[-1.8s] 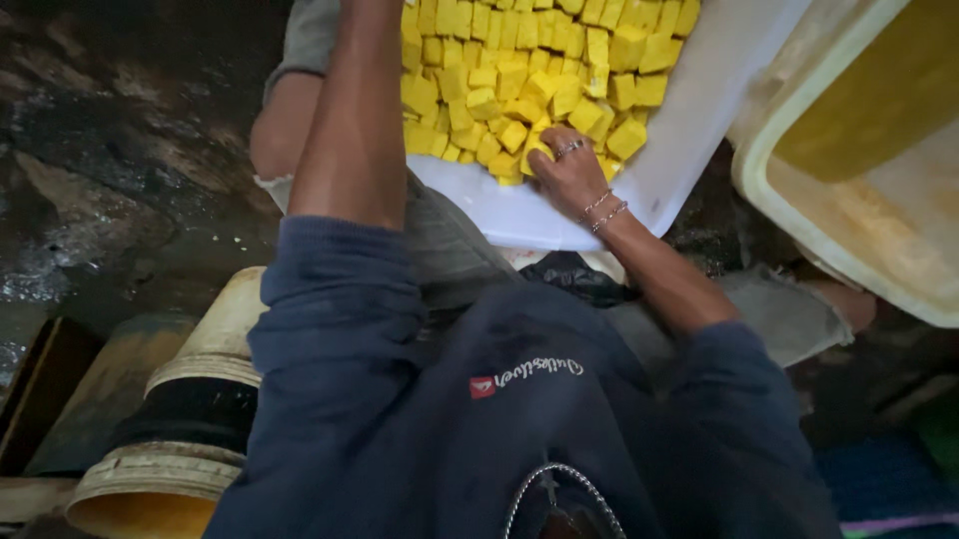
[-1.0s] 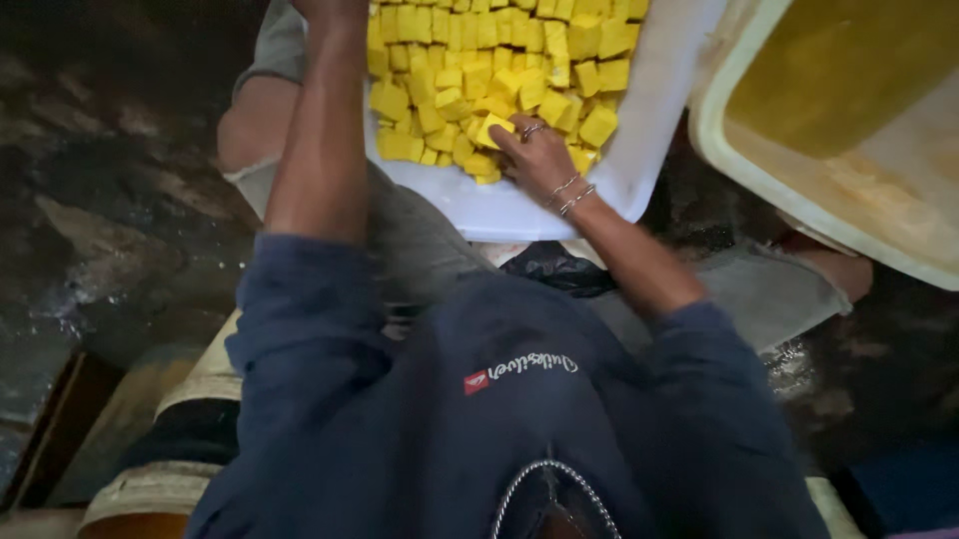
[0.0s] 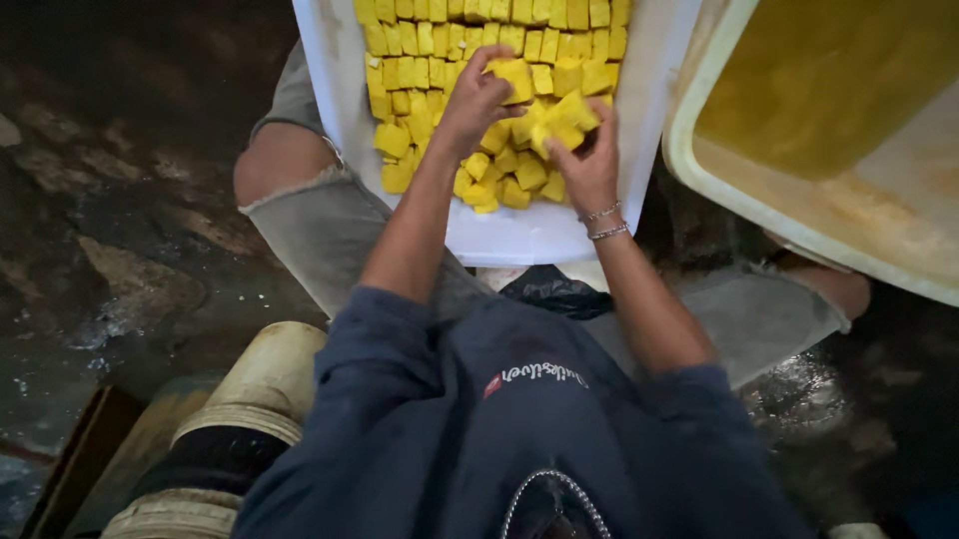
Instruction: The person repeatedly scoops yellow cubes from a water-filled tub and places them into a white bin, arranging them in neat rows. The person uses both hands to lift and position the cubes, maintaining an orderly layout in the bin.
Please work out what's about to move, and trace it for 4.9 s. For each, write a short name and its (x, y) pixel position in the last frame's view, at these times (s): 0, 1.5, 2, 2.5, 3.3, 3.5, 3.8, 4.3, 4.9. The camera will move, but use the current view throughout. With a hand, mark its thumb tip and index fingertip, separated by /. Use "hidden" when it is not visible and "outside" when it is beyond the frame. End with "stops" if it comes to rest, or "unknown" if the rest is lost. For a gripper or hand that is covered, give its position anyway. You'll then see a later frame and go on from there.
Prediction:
left hand: (507, 86)/(510, 57) outside unknown

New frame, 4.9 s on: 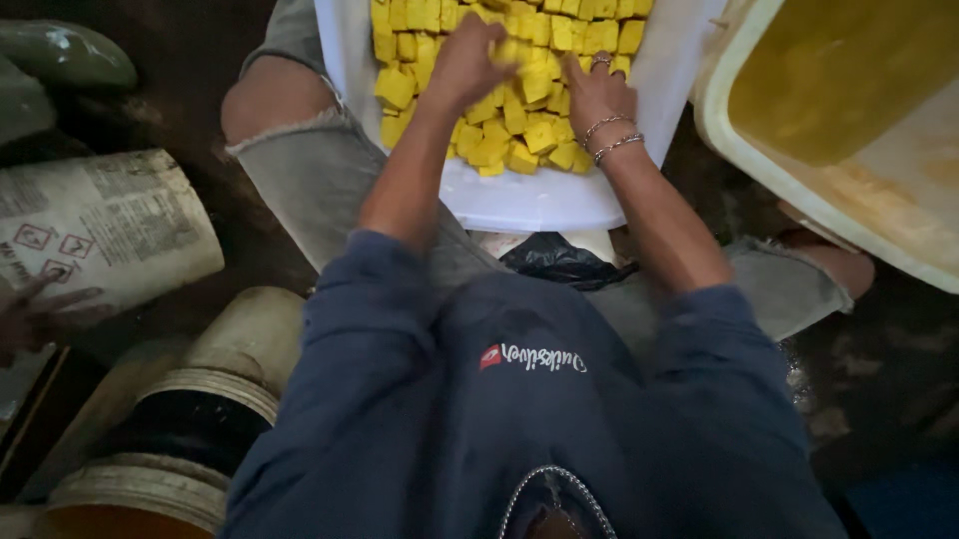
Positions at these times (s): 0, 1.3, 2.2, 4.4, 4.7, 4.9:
handful of yellow cubes: hidden hidden hidden (594, 59) (586, 29) outside
left hand: (513, 57)/(500, 32) (483, 46)/(467, 41) (506, 65)/(491, 55) unknown
right hand: (588, 102)/(574, 68) (550, 169)/(544, 124) (558, 157)/(562, 134) (589, 84)/(598, 66) (583, 59)/(594, 26) (586, 11)/outside

